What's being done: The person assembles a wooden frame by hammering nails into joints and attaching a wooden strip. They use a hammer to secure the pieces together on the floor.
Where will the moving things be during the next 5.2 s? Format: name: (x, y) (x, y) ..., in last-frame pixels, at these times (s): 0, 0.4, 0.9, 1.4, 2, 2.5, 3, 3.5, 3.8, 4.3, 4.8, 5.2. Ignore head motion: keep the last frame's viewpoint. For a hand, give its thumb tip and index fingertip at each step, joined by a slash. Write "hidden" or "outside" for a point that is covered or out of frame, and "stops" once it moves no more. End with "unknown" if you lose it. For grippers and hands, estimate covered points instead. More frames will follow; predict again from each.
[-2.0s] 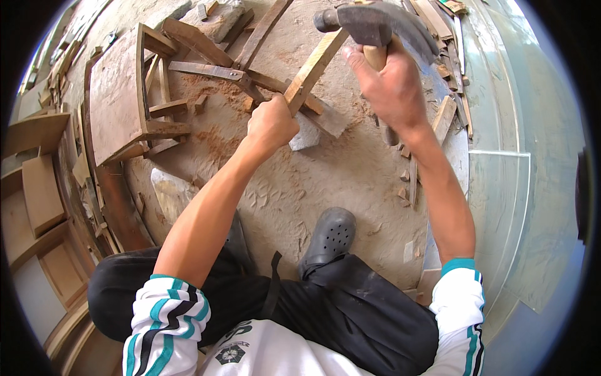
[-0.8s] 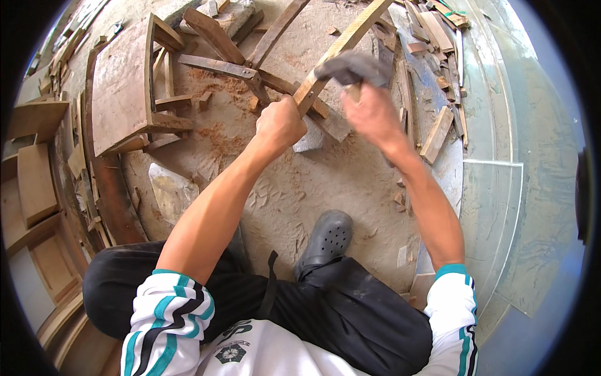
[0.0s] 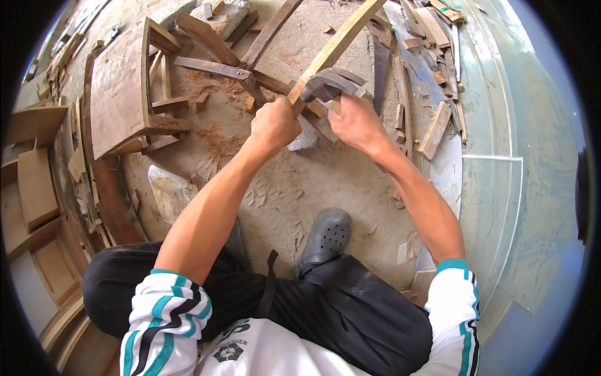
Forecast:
claw hammer: (336, 102) (340, 111) (346, 97) (361, 92) (365, 111) (382, 174) (381, 201) stops
dark wooden frame: (261, 45) (261, 45) (261, 45) (261, 45) (261, 45) (261, 45) (261, 45) (261, 45) (261, 45) (261, 45) (303, 20) (312, 19)
left hand: (291, 121)/(281, 113) (290, 124)/(281, 117) (287, 121)/(277, 114) (286, 121)/(276, 114) (290, 119)/(280, 111) (307, 109)/(290, 114) (285, 82)/(291, 103) (290, 87)/(297, 102) (289, 86)/(299, 100) (289, 87)/(299, 104) (284, 87)/(289, 111) (285, 87)/(287, 110)
right hand: (330, 104)/(338, 112) (334, 110)/(340, 113) (340, 101)/(334, 86) (344, 93)/(344, 84) (341, 111)/(339, 110) (355, 152)/(361, 162) (334, 119)/(341, 114) (311, 110)/(312, 101) (311, 112)/(313, 101) (313, 112)/(314, 103) (308, 108)/(312, 101) (312, 105)/(313, 107)

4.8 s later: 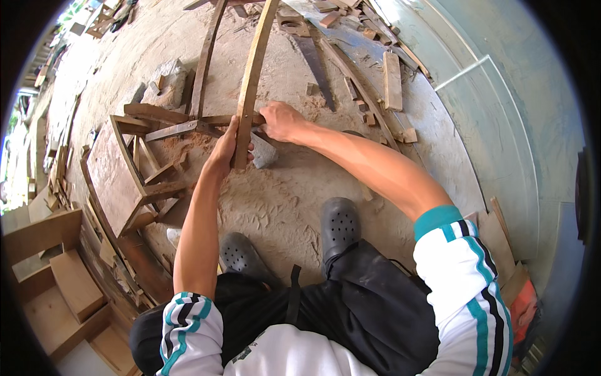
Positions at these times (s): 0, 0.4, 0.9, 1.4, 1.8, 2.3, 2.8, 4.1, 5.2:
long pale wooden strip: (254, 68) (256, 62) (253, 53) (250, 55) (248, 55) (251, 54) (240, 62) (186, 107) (207, 74)
dark wooden frame: (205, 64) (209, 58) (200, 56) (194, 59) (193, 60) (195, 59) (189, 61) (164, 51) (214, 21)
left hand: (235, 118)/(251, 134) (235, 117)/(249, 135) (238, 119)/(252, 134) (237, 119)/(254, 135) (237, 118)/(254, 133) (241, 117)/(256, 133) (218, 103)/(232, 121) (131, 125)/(132, 132) (106, 76)/(102, 78)
right hand: (266, 124)/(267, 117) (266, 120)/(270, 121) (269, 123)/(270, 120) (269, 121)/(270, 120) (267, 118)/(269, 118) (270, 119)/(269, 116) (257, 125)/(259, 116) (288, 64)/(281, 34) (309, 61)/(328, 62)

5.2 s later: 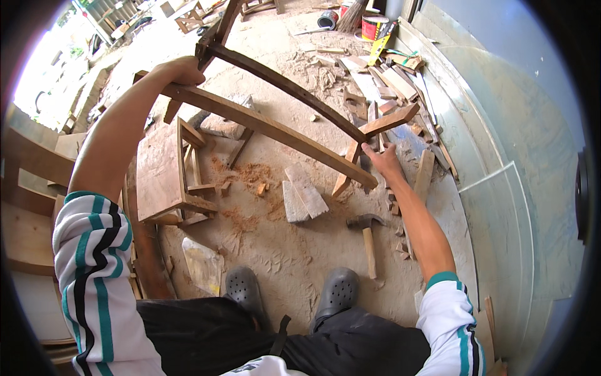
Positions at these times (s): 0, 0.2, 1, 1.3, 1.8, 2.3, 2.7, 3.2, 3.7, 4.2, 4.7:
long pale wooden strip: (268, 128) (257, 122) (305, 163) (312, 163) (315, 151) (305, 137) (285, 137) (273, 136) (272, 144) stops
dark wooden frame: (291, 90) (280, 86) (333, 135) (343, 142) (343, 141) (335, 122) (315, 120) (312, 126) stops
gray stone block: (295, 202) (295, 202) (295, 202) (295, 202) (295, 202) (293, 206) (283, 208) (288, 216) stops
short flat wood block: (308, 193) (308, 193) (308, 193) (308, 193) (308, 193) (285, 218) (279, 220) hidden hidden hidden hidden
left hand: (185, 88)/(179, 85) (188, 81)/(186, 79) (268, 82)/(269, 86) (293, 87)/(289, 85) (287, 141)/(281, 145) (281, 187)/(275, 185) (261, 180)/(258, 184) (311, 202)/(278, 183) (306, 203)/(265, 186) (304, 203)/(262, 192) (299, 213)/(273, 186)
right hand: (352, 144)/(367, 148) (355, 139)/(356, 151) (379, 195)/(379, 206) (373, 203)/(373, 215) (375, 199)/(373, 209) (363, 161)/(367, 172) (338, 167)/(342, 180) (326, 176)/(342, 192) (333, 188)/(352, 193) (317, 198)/(327, 193) (319, 203)/(328, 197)

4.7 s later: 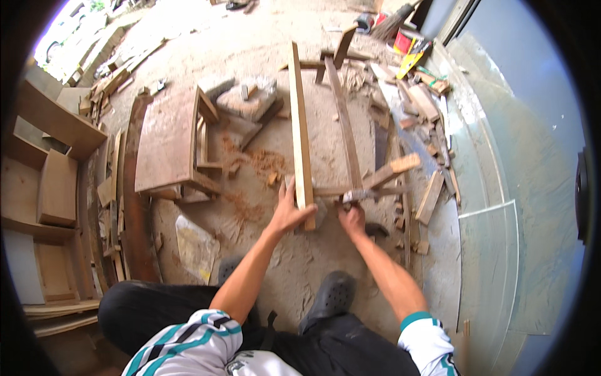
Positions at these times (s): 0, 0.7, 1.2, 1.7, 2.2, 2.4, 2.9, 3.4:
left hand: (315, 210)/(293, 176) (319, 205)/(291, 179) (316, 204)/(285, 179) (326, 206)/(285, 186) (327, 213)/(302, 181) (327, 212)/(301, 180) (330, 211)/(301, 179) (327, 207)/(292, 177)
right hand: (334, 203)/(343, 199) (365, 214)/(376, 185) (364, 199)/(369, 187) (369, 200)/(376, 187) (371, 199)/(377, 186) (371, 197)/(377, 186) (368, 198)/(374, 185) (324, 213)/(338, 201)

